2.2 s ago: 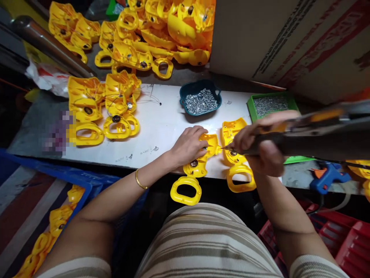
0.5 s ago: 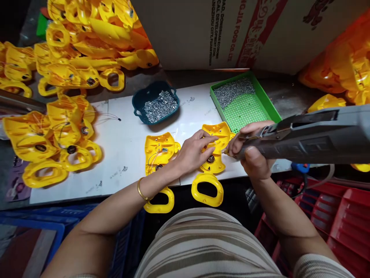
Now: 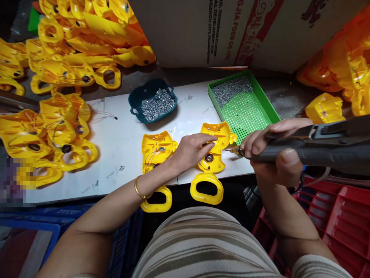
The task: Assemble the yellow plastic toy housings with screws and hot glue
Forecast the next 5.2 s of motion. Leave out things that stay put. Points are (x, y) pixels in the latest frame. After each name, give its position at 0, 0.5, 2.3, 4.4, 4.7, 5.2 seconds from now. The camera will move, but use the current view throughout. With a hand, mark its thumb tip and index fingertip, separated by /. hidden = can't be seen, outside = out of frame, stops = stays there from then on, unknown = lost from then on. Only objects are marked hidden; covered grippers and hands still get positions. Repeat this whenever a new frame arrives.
grey electric screwdriver: (315, 148) (324, 146) hidden hidden (300, 139) (305, 149)
yellow toy housing with handle: (211, 158) (211, 162) (216, 159) (207, 162) (200, 158) (207, 155)
left hand: (213, 144)/(217, 141) (215, 144)/(216, 146) (217, 143)/(219, 141) (216, 141)/(214, 144) (207, 149)/(208, 136) (192, 173)/(197, 148)
right hand: (283, 153)/(282, 133) (272, 152)/(272, 135) unknown

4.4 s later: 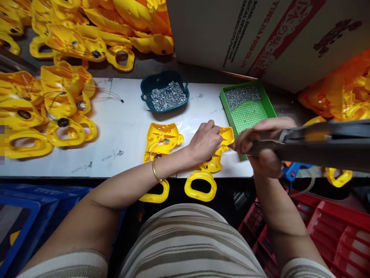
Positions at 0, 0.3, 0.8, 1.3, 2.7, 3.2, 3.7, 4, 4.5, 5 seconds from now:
grey electric screwdriver: hidden (311, 146) (311, 156) (314, 159) (318, 175) (315, 183) (311, 179) (307, 178) (295, 178) (294, 179)
yellow toy housing with handle: (160, 153) (160, 153) (171, 153) (184, 152) (186, 150) stops
yellow toy housing with handle: (211, 159) (209, 153) (218, 151) stops
left hand: (220, 141)/(217, 144) (212, 147)/(214, 135) (192, 168)/(201, 144) (205, 159)/(208, 136) (198, 135)/(194, 140) (216, 160)/(212, 165) (217, 166)/(220, 157) (217, 167)/(220, 167) stops

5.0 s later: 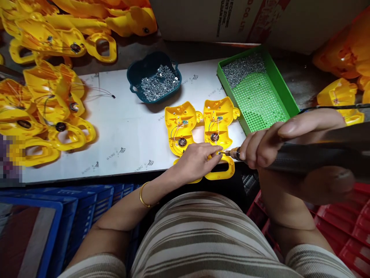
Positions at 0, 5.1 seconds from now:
left hand: (221, 155)/(223, 156) (221, 183)/(222, 164)

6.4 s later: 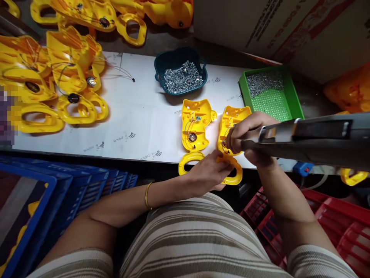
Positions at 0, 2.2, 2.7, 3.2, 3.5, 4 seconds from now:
grey electric screwdriver: (309, 141) hidden (304, 165) (297, 161) (296, 162) (285, 139)
left hand: (225, 179)/(232, 169) (220, 154)/(222, 153) (221, 159)/(221, 148) (219, 158)/(221, 158) (219, 161)/(221, 154) (211, 157)/(198, 123)

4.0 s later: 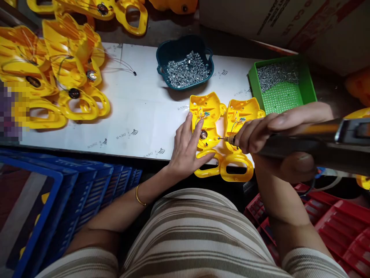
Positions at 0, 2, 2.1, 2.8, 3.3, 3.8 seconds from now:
grey electric screwdriver: (315, 145) (317, 155) (315, 152) (317, 159) (319, 176) (314, 174)
left hand: (216, 156)/(203, 120) (196, 75)/(185, 73) (196, 78)/(186, 78) (202, 87)/(197, 91) (218, 157)/(216, 151) (218, 158)/(218, 154)
right hand: (299, 159)/(279, 125) (349, 183)/(321, 138) (352, 180)/(321, 138) (350, 184)/(327, 149) (317, 186)/(297, 174) (321, 202)/(298, 161)

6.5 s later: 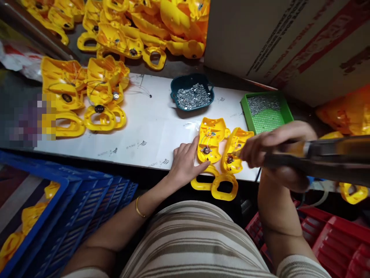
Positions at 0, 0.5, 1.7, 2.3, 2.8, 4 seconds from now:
grey electric screwdriver: hidden outside (363, 165) stops
yellow toy housing with handle: (209, 148) (210, 143) (198, 128) (211, 131) (207, 130) (207, 130)
yellow toy housing with handle: (232, 158) (230, 157) (199, 155) (208, 159) (199, 158) (197, 157)
blue hot glue gun: (312, 182) (312, 182) (337, 190) (297, 219) (265, 192) (262, 191)
left hand: (207, 161)/(199, 137) (217, 199)/(230, 179) (162, 142)/(185, 159) (231, 186)/(238, 146) (227, 179)/(233, 148) (226, 180)/(234, 149)

